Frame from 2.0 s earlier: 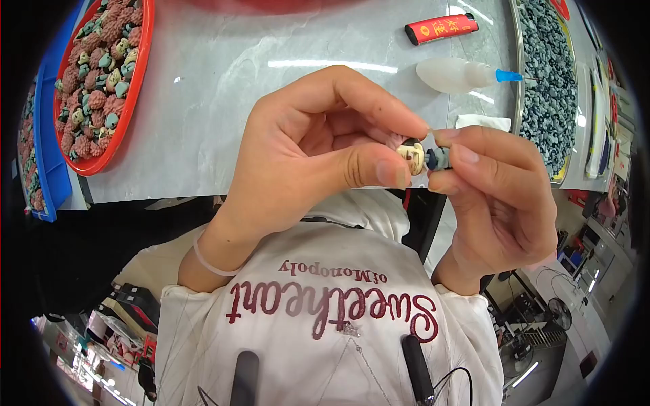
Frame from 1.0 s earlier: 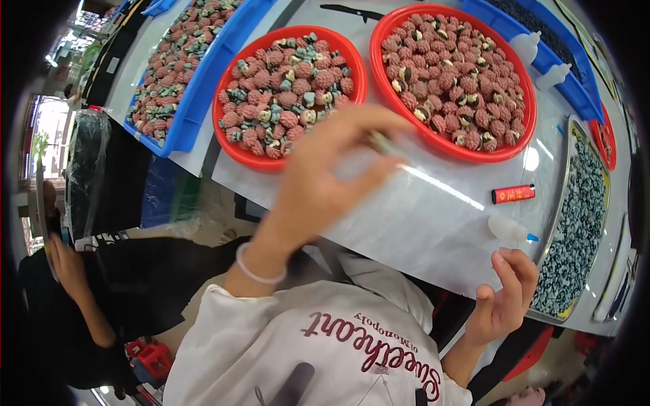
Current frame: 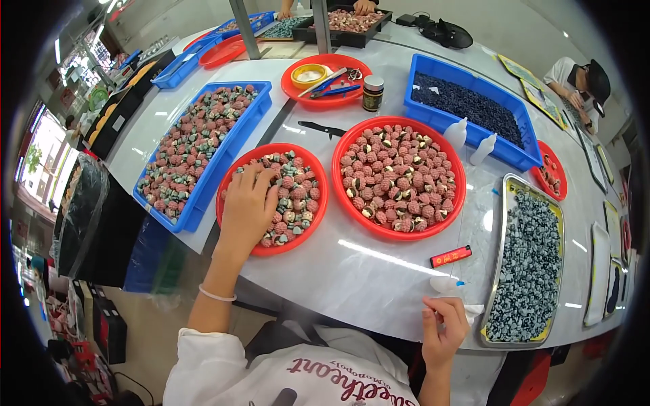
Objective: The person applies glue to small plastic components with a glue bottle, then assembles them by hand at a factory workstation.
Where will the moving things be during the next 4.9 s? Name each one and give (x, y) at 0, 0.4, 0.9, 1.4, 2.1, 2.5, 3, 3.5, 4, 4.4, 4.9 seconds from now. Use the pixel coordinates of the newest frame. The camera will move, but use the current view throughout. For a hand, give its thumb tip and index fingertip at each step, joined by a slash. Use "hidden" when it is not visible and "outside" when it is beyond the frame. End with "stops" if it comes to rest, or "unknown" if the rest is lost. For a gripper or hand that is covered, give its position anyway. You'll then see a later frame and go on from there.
glue bottle with blue nozzle: (443, 283) (443, 283) (443, 283) (443, 283) (464, 304) (485, 315) (471, 311) (465, 321) (455, 284) (444, 283) (444, 283)
left hand: (275, 187)/(271, 174) (283, 209)/(269, 182) (291, 166)/(282, 154) (382, 183)/(388, 171) (412, 298)/(417, 289) (411, 306)/(419, 295) (412, 305)/(422, 293) (412, 305)/(423, 295) (411, 308)/(418, 297) (414, 306)/(415, 298) (415, 309)/(420, 300)
right hand: (428, 308)/(430, 301) (430, 310)/(430, 304) (431, 305)/(431, 300) (457, 324)/(458, 320) (469, 311)/(458, 297) (492, 326)/(497, 302) (481, 319)/(488, 296) (454, 346)/(482, 312) (449, 290)/(470, 276) (536, 291)/(541, 280) (544, 292)/(546, 285)

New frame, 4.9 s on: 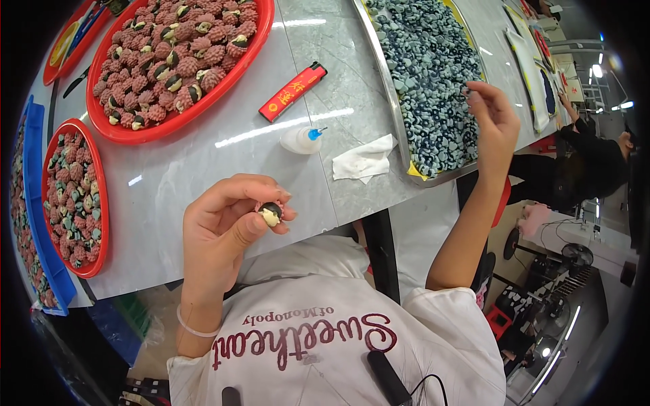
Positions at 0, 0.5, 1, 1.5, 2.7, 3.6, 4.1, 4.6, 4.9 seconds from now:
small blue-grey doll body: (467, 91) (456, 146) (294, 218) (290, 221) hidden hidden hidden hidden hidden
left hand: (264, 219)/(272, 192) (258, 224)/(268, 192) (257, 231)/(265, 194) (273, 235)/(270, 202) (81, 193)/(61, 177) (53, 210)/(47, 200) (72, 210)/(60, 187) (73, 242)/(64, 227) (70, 240)/(62, 226)
right hand: (474, 95)/(473, 86) (471, 152)/(455, 123) (299, 236)/(311, 206) (291, 228)/(300, 217) (302, 194)/(302, 176) (311, 187)/(304, 180) stops

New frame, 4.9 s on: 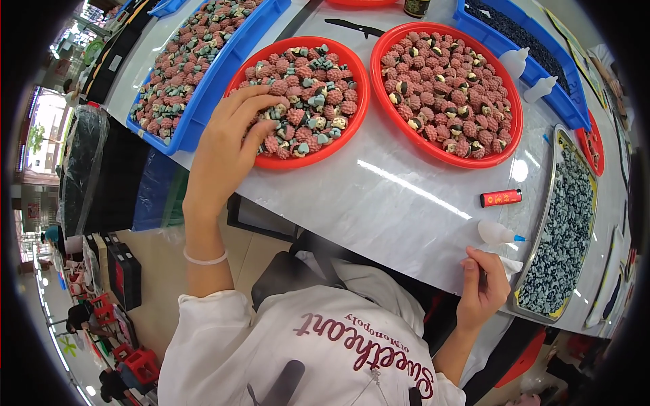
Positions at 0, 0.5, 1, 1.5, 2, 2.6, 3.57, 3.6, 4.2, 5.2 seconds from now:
glue bottle with blue nozzle: (496, 233) (496, 233) (496, 233) (496, 233) (495, 234) (514, 255) (530, 278) (529, 277) (518, 287) (495, 235)
pink-capped doll head: hidden hidden hidden hidden hidden (438, 231) (464, 250) (464, 249) (462, 251) (462, 255)
left hand: (271, 122)/(276, 104) (273, 139)/(278, 121) (370, 71)/(396, 60) (436, 118)/(451, 104) (436, 104)/(447, 92) (442, 241)/(440, 218) (466, 254)/(470, 235) (466, 255)/(470, 235) (466, 258)/(467, 238) (464, 260)/(463, 245)
right hand: (474, 259)/(472, 252) (475, 258)/(474, 251) (472, 258)/(472, 251) (495, 277)/(498, 269) (476, 239)/(495, 218) (495, 255)/(512, 231) (550, 289)/(540, 260) (549, 287)/(540, 259) (509, 313)/(531, 276) (568, 242)/(573, 235)

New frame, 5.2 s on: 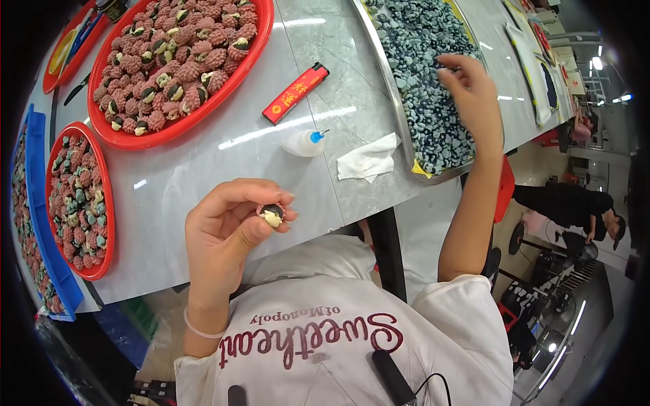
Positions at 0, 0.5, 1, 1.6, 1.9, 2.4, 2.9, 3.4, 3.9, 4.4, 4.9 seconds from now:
glue bottle with blue nozzle: (303, 143) (303, 143) (303, 143) (303, 143) (303, 143) (303, 143) (303, 143) (303, 143) (303, 143) (330, 174) (394, 165)
pink-capped doll head: (270, 214) (269, 218) (270, 219) (273, 227) (271, 220) (107, 210) hidden hidden hidden hidden hidden
small blue-grey doll body: hidden (456, 88) (396, 172) (295, 221) (290, 215) (116, 207) hidden hidden hidden hidden hidden
pink-capped doll head: hidden hidden hidden hidden hidden hidden hidden hidden (123, 76) (237, 210) (258, 200)
left hand: (267, 225)/(271, 196) (266, 228)/(270, 197) (264, 229)/(267, 194) (265, 239)/(270, 196) (268, 231)/(268, 197) (130, 211)/(106, 187) (80, 206)/(70, 191) (68, 128)/(63, 116) (132, 89)/(128, 72) (229, 219)/(229, 189) (236, 187)/(263, 173)
right hand: (447, 68)/(448, 58) (464, 88)/(464, 68) (409, 183)/(391, 154) (296, 236)/(306, 213) (287, 228)/(298, 211) (309, 258)/(314, 193) (310, 207)/(310, 179) (315, 196)/(309, 188) (371, 159)/(370, 145) (315, 193)/(317, 143) (411, 191)/(399, 124)

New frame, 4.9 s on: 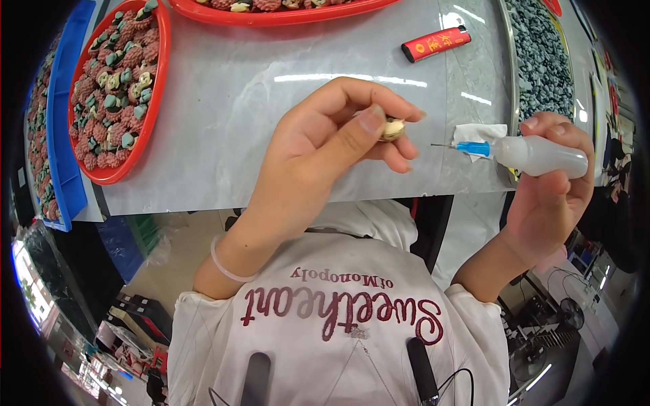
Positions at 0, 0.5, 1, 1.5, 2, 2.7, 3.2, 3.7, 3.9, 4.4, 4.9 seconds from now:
glue bottle with blue nozzle: (539, 156) (539, 145) (529, 200) (520, 118) (451, 77) (462, 95) stops
pink-capped doll head: (391, 129) (402, 134) (403, 141) (408, 143) (396, 143) (397, 151) (403, 155) (410, 157) (417, 155) (417, 165) (421, 149)
small blue-grey doll body: hidden hidden hidden hidden hidden hidden (564, 105) (558, 168) (489, 168) (435, 165) (436, 151)
left hand: (379, 102)/(399, 103) (406, 142)/(414, 110) (410, 152)/(409, 115) (413, 152)/(408, 116) (397, 152)/(389, 120) (404, 154)/(392, 127) (403, 163)/(402, 132) (406, 163)/(410, 127) (424, 163)/(408, 122) (418, 185)/(410, 138) (424, 172)/(430, 132)
right hand: (560, 188)/(546, 122) (572, 163)/(545, 112) (518, 248)/(545, 169) (509, 133)/(532, 110) (441, 103)/(455, 62) (526, 112)/(538, 77) (561, 105)/(564, 94) (566, 182)/(563, 149) (495, 182)/(506, 142) (428, 183)/(454, 167) (425, 166)/(441, 163)

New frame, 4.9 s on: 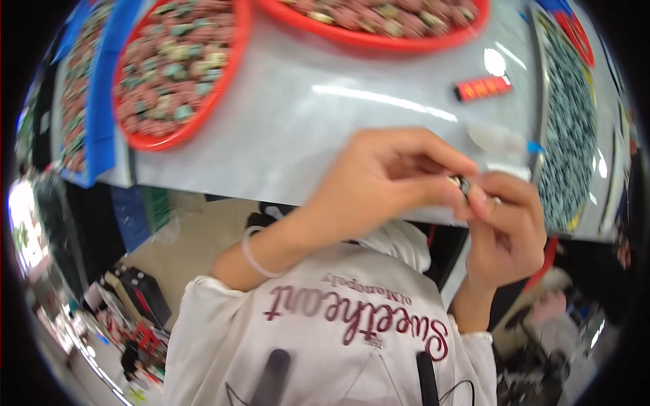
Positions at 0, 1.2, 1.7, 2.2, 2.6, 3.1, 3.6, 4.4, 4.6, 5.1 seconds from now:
glue bottle with blue nozzle: (498, 141) (498, 141) (498, 141) (504, 184) (553, 208) (547, 221) (538, 229) (466, 134) stops
left hand: (459, 204)/(469, 171) outside outside (441, 191)/(454, 161) (443, 176)/(451, 149) (449, 175)/(454, 149) (441, 170)/(448, 145) (431, 164)/(429, 144) unknown
right hand: (459, 199)/(474, 200) (476, 195)/(473, 180) (518, 182)/(519, 170) (516, 203)/(504, 151) (563, 238)/(565, 174) (550, 251)/(569, 189) (524, 264)/(556, 203) (488, 148)/(508, 125) (572, 165)/(579, 155) (572, 187)/(580, 176)

